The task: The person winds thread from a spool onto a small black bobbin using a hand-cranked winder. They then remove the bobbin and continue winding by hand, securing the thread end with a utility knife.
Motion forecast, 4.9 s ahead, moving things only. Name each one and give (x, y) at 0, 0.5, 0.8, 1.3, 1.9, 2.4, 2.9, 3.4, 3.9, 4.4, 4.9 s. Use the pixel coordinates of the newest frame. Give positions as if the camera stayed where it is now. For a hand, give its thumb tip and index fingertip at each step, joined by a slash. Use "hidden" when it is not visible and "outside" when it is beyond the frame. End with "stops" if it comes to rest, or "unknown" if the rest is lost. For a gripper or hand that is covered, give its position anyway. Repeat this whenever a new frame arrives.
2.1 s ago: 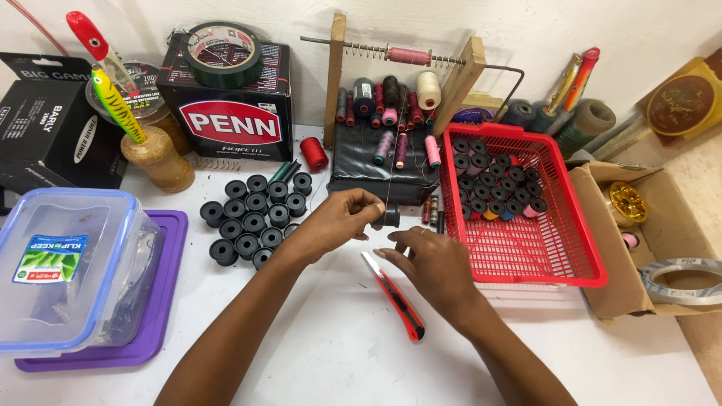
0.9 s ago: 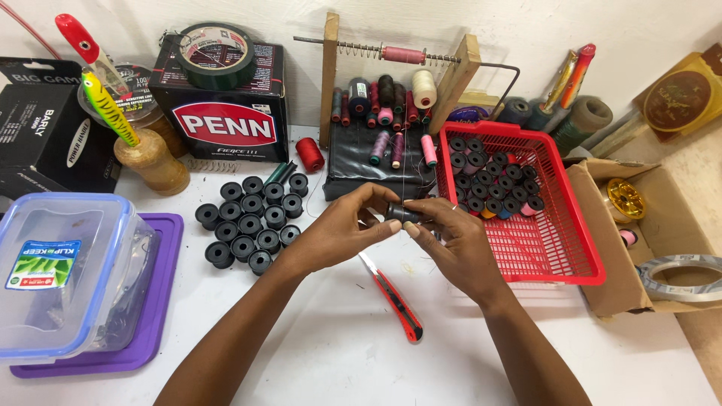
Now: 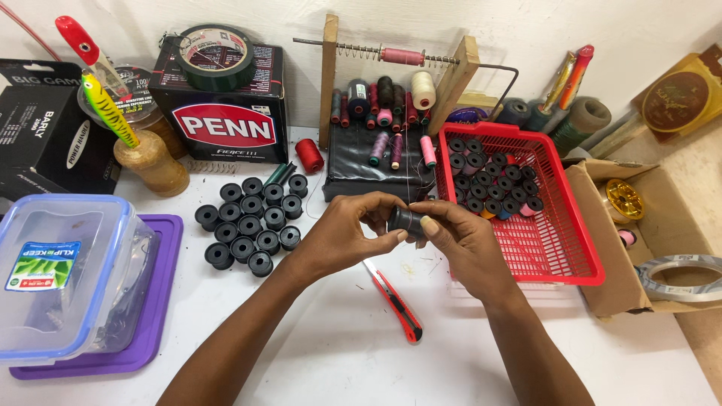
small black bobbin: (407, 222) (411, 239) (410, 235) (404, 227) (404, 232) (405, 237) (394, 229) (401, 249) (400, 251) (396, 249) (397, 246)
left hand: (402, 235)/(404, 208) (405, 253)/(411, 220) (403, 249)/(408, 221) (399, 240)/(403, 210) (396, 245)/(394, 228) (402, 252)/(400, 236) (394, 250)/(390, 211) (392, 259)/(386, 245) (392, 263)/(385, 256) (391, 257)/(385, 251) (392, 261)/(384, 257)
right hand: (427, 223)/(413, 210) (445, 191)/(415, 196) (398, 191)/(391, 196) (413, 179)/(401, 182) (466, 230)/(380, 222) (450, 219)/(392, 243) (452, 227)/(419, 201) (407, 264)/(413, 246) (409, 260)/(406, 240) (396, 263)/(405, 244) (404, 255)/(408, 239)

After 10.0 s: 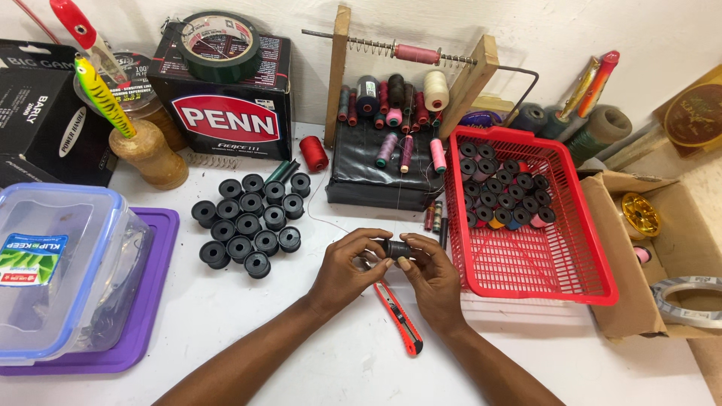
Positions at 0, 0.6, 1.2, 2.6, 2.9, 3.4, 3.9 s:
right hand: (403, 261)/(406, 243) (407, 256)/(405, 238) (397, 216)/(389, 220) (383, 217)/(383, 222) (387, 217)/(387, 222) stops

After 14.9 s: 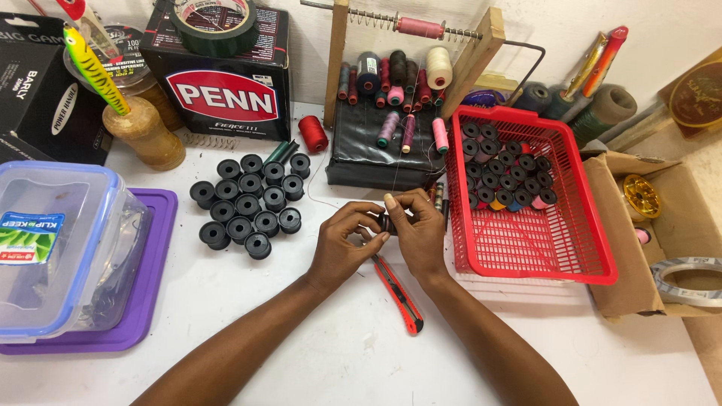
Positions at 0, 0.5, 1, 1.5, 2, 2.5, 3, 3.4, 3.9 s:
left hand: (389, 235)/(379, 233) (388, 236)/(378, 234) (387, 231)/(378, 230) (387, 231)/(379, 232) (386, 236)/(380, 233) (386, 235)/(376, 219) stops

